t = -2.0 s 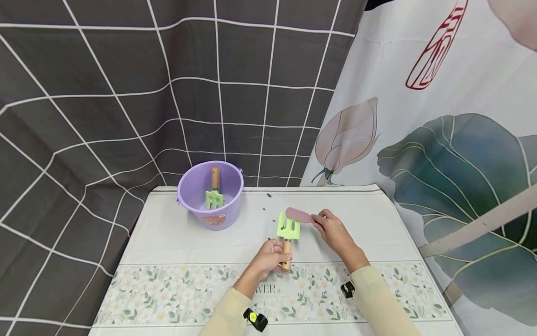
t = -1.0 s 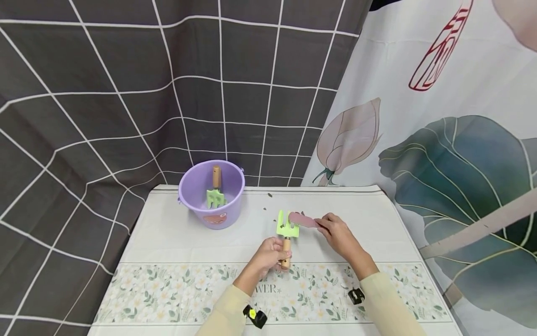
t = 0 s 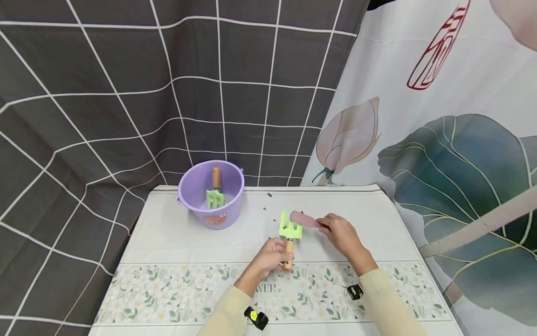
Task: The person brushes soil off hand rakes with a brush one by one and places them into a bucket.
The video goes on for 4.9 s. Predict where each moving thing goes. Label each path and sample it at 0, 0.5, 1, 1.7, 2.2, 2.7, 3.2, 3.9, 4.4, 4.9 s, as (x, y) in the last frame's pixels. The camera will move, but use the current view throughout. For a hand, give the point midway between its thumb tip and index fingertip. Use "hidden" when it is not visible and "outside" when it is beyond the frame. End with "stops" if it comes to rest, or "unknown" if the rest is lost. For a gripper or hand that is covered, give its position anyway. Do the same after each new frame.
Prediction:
right hand: (322, 226) (322, 220) (322, 225) (321, 231) (321, 222) (322, 219) (325, 216) (317, 231) (318, 225) (322, 215)

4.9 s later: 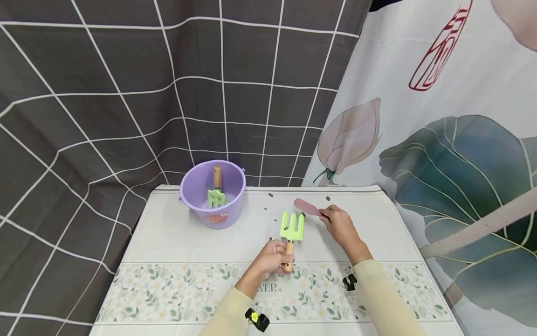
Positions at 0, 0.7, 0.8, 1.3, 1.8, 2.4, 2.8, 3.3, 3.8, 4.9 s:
pink brush: (315, 212) (306, 231) (304, 233) (304, 231) (304, 224) (309, 215) (307, 219) (305, 225) (310, 213) (305, 233)
right hand: (323, 215) (314, 234) (312, 236) (312, 233) (312, 226) (317, 217) (315, 223) (313, 227) (318, 217) (313, 235)

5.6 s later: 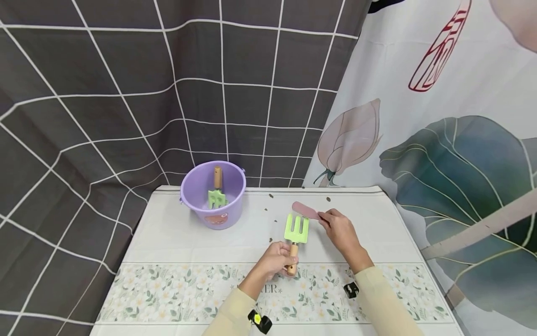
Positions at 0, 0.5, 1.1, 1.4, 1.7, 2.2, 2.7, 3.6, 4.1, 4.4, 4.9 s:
pink brush: (315, 215) (322, 219) (324, 224) (325, 225) (324, 228) (317, 234) (312, 237) (314, 225) (316, 220) (311, 225) (303, 237)
left hand: (300, 257) (298, 254) (292, 249) (294, 249) (294, 248) (297, 251) stops
right hand: (323, 218) (332, 224) (334, 229) (335, 232) (334, 234) (327, 239) (322, 241) (323, 229) (325, 224) (321, 229) (312, 239)

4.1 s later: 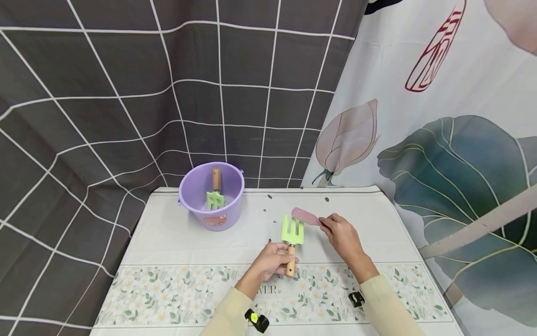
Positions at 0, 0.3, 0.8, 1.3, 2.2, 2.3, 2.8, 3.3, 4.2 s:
green hand rake with wooden handle: (292, 244) (291, 244) (292, 244) (294, 244) (289, 242) (286, 240) (273, 230) (249, 211) (208, 197)
pink brush: (315, 220) (310, 225) (302, 237) (304, 228) (317, 220) (318, 222) (325, 227) (327, 235) (325, 242)
left hand: (296, 253) (297, 253) (298, 253) (299, 252) (292, 251) (290, 249) (278, 239) (252, 221) (214, 206)
right hand: (323, 224) (320, 229) (311, 240) (313, 230) (326, 224) (328, 226) (335, 234) (337, 241) (335, 247)

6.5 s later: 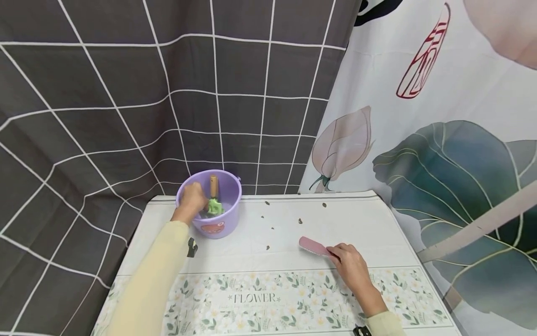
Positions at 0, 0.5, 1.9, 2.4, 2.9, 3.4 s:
left hand: (206, 204) (211, 199) (223, 205) (244, 232) (253, 253) (249, 258)
right hand: (332, 255) (333, 256) (337, 250) (336, 255) (331, 259) (323, 263)

